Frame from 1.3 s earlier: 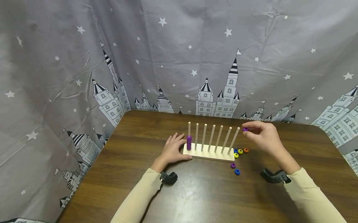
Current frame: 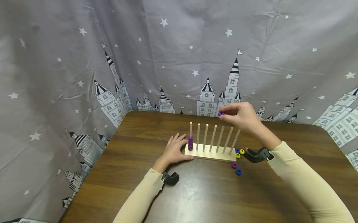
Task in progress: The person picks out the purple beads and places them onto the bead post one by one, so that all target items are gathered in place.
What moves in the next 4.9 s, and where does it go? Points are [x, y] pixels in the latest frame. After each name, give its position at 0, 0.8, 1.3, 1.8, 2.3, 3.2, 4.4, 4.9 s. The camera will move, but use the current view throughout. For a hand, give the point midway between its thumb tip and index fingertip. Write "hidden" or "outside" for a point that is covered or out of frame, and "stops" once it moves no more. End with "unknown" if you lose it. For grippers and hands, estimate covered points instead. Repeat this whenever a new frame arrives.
purple bead: [221, 114] [196, 116] [190, 120] [190, 124] [190, 136] stops
right hand: [213, 114] [189, 117] [183, 121] [183, 124] [183, 124] [194, 114] [237, 128] [239, 137]

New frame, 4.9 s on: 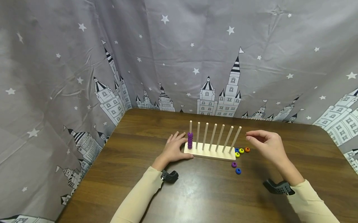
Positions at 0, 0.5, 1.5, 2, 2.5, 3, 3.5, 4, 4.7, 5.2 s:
right hand: [239, 136] [238, 145] [228, 161] [226, 165] [226, 166] [226, 166] [226, 166] [225, 166] [227, 165] [228, 164]

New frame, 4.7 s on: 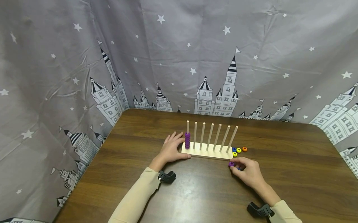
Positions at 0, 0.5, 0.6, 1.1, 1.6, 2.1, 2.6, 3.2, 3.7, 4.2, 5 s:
purple bead: [231, 164] [232, 164] [233, 164] [234, 163] [235, 163] [235, 162] [234, 162] [230, 157] [220, 143] [216, 125] [197, 113]
right hand: [224, 165] [225, 164] [225, 164] [226, 163] [227, 162] [227, 161] [226, 161] [222, 157] [211, 143] [208, 126] [190, 114]

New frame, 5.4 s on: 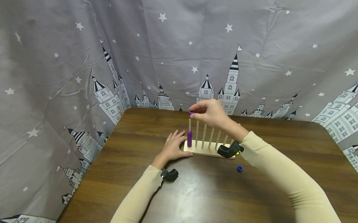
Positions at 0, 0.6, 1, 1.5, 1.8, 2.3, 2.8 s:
purple bead: [191, 113] [190, 118] [190, 120] [190, 121] [190, 130] stops
right hand: [184, 114] [183, 119] stops

